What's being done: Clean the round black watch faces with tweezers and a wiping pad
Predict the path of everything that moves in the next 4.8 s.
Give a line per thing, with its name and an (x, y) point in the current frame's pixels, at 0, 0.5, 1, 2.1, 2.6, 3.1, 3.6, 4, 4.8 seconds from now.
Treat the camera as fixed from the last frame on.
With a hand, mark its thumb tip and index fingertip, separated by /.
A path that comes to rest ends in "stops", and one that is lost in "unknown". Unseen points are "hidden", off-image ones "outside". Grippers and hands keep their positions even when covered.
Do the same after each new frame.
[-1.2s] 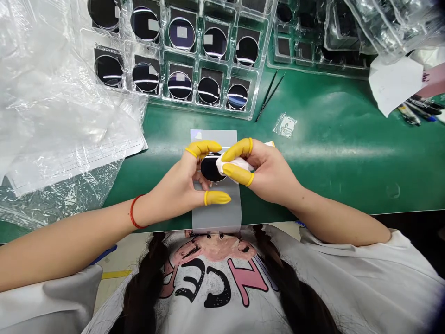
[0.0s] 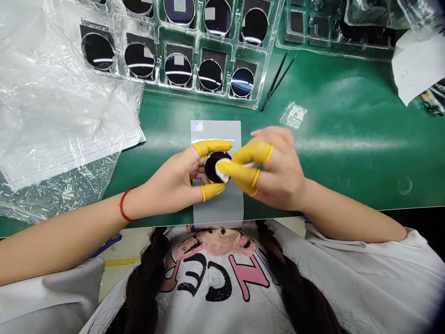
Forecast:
round black watch face: (218, 167) (218, 165) (221, 173) (216, 164) (205, 148) (211, 158) (211, 152) (215, 161) (210, 149)
crumpled white wiping cloth: (224, 170) (225, 179) hidden (226, 153) (322, 58) (317, 59) (309, 69) (220, 146) (226, 150)
left hand: (228, 187)/(233, 154) (228, 186)/(232, 147) (228, 191)/(235, 154) (223, 184)/(231, 146) (218, 170)/(213, 126) (217, 175)/(215, 137) (219, 171)/(213, 137) (221, 177)/(219, 143) (219, 167)/(211, 136)
right hand: (230, 171)/(220, 174) (235, 178)/(225, 182) unknown

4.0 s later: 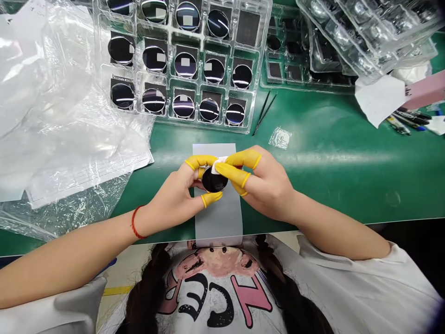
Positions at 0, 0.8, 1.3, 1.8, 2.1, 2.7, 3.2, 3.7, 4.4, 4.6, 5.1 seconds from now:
round black watch face: (214, 179) (210, 169) (229, 216) (226, 213) (186, 133) (201, 143) (200, 144) (200, 144) (208, 159) (212, 166) (208, 165)
crumpled white wiping cloth: (218, 166) (224, 169) (324, 101) stops
black tweezers: (265, 110) (265, 110) (260, 112) (304, 98) (280, 117) (252, 138) (252, 139) (250, 140) (287, 143) (282, 144) (298, 146)
clear protective film: hidden hidden hidden hidden hidden (208, 160) (208, 160) (207, 160) (218, 177) (218, 177) (237, 183)
left hand: (220, 193)/(217, 164) (218, 184)/(211, 158) (225, 222)/(241, 212) (219, 219)/(239, 212) (201, 158)/(194, 125) (201, 159)/(203, 134) (202, 159)/(204, 134) (200, 159)/(203, 135) (212, 174)/(210, 144) (218, 182)/(218, 154) (221, 177)/(214, 155)
right hand: (230, 171)/(216, 174) (232, 176)/(223, 179) (270, 109)/(268, 105) (297, 112)/(298, 109) (266, 123)/(268, 113) (220, 153)/(224, 148) (218, 149)/(224, 151) (216, 151)/(223, 154) (253, 148)/(250, 154) (248, 150)/(248, 155) (271, 152)/(269, 157)

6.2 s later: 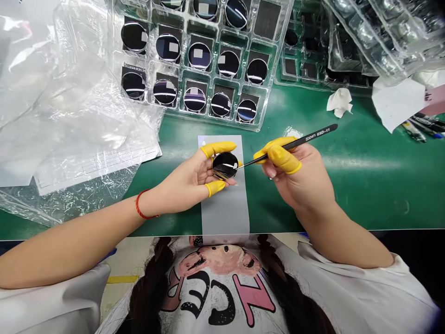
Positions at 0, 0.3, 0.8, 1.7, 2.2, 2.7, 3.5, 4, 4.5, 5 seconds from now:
black tweezers: (289, 146) (291, 141) (291, 141) (295, 142) (297, 141) stops
left hand: (227, 186)/(234, 151) (229, 189)/(236, 153) (229, 190)/(237, 155) (229, 190)/(237, 156) (229, 191)/(238, 157) (229, 191)/(237, 156) (227, 189)/(235, 157) (226, 191)/(234, 156) (224, 192)/(234, 158) (222, 195)/(235, 160)

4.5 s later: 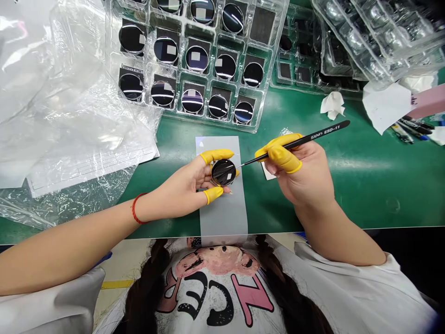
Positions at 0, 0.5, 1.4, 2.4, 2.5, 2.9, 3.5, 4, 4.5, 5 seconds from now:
round black watch face: (223, 173) (224, 174) (224, 175) (225, 177) (224, 175) (226, 183) (231, 182) stops
black tweezers: (296, 143) (294, 143) (291, 142) (290, 143) (299, 139) (286, 125) (289, 128) stops
white pad with yellow edge: (269, 171) (269, 171) (269, 171) (269, 171) (269, 171) (269, 171) (272, 169) (239, 180) (255, 172) (246, 164)
left hand: (221, 193)/(232, 159) (220, 195)/(232, 161) (221, 198)/(235, 162) (223, 197)/(236, 163) (222, 195)/(234, 161) (218, 194)/(236, 173) (223, 189)/(234, 165) (225, 188)/(232, 164) stops
right hand: (269, 148)/(265, 154) (268, 147)/(263, 153) (263, 146)/(261, 153) (262, 146)/(262, 154) (278, 136)/(273, 145) (292, 137)/(293, 132) (265, 168)/(269, 164) (233, 180)/(238, 185) (248, 168)/(252, 170) (236, 164)/(242, 168)

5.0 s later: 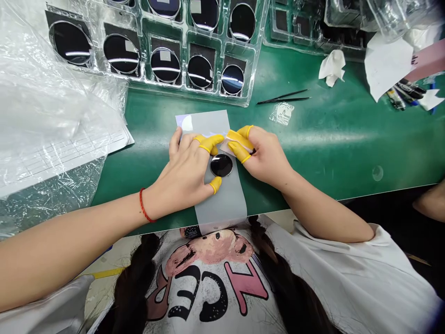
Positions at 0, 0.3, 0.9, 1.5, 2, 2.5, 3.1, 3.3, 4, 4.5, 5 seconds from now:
white pad with yellow edge: (238, 143) (238, 147) (215, 144) (217, 185) (224, 175) (259, 176) (251, 165) (238, 168) (244, 157) (237, 153) (241, 149)
left hand: (215, 173)/(218, 146) (214, 175)/(223, 138) (216, 174)/(224, 125) (214, 171)/(224, 152) (221, 170)/(226, 151) (218, 171)/(223, 152) (220, 172)/(220, 151) (220, 172)/(219, 150) (220, 172)/(220, 152) (221, 171)/(218, 147) (222, 170)/(219, 147)
right hand: (226, 144)/(234, 148) (234, 146)/(235, 146) (215, 142)/(218, 146) (225, 184)/(214, 185) (238, 168)/(223, 167) (255, 168)/(247, 166) (250, 159)/(252, 164) (239, 162)/(244, 165) (240, 151)/(248, 160) (234, 152)/(240, 159) (236, 146)/(241, 151)

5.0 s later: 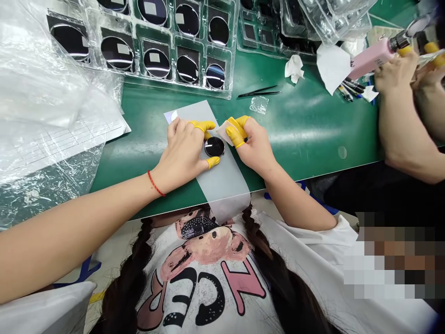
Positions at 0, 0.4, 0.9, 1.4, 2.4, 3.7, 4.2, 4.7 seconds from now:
round black watch face: (214, 147) (216, 146) (214, 137) (205, 134) (204, 140) (201, 144) (198, 143) (201, 141)
white pad with yellow edge: (229, 131) (207, 161) (250, 133) stops
left hand: (214, 155)/(210, 134) (208, 153)/(209, 139) (210, 147)/(210, 122) (215, 130)/(219, 117) (222, 127)/(221, 120) (215, 142)/(216, 125) (217, 131)/(215, 124) (212, 123)/(215, 117)
right hand: (225, 130)/(229, 137) (214, 159)/(210, 166) (246, 126)/(249, 115) (204, 146)/(214, 149) (203, 153)/(214, 156) (199, 156)/(205, 158) (198, 156)/(199, 158) (195, 154)/(203, 156)

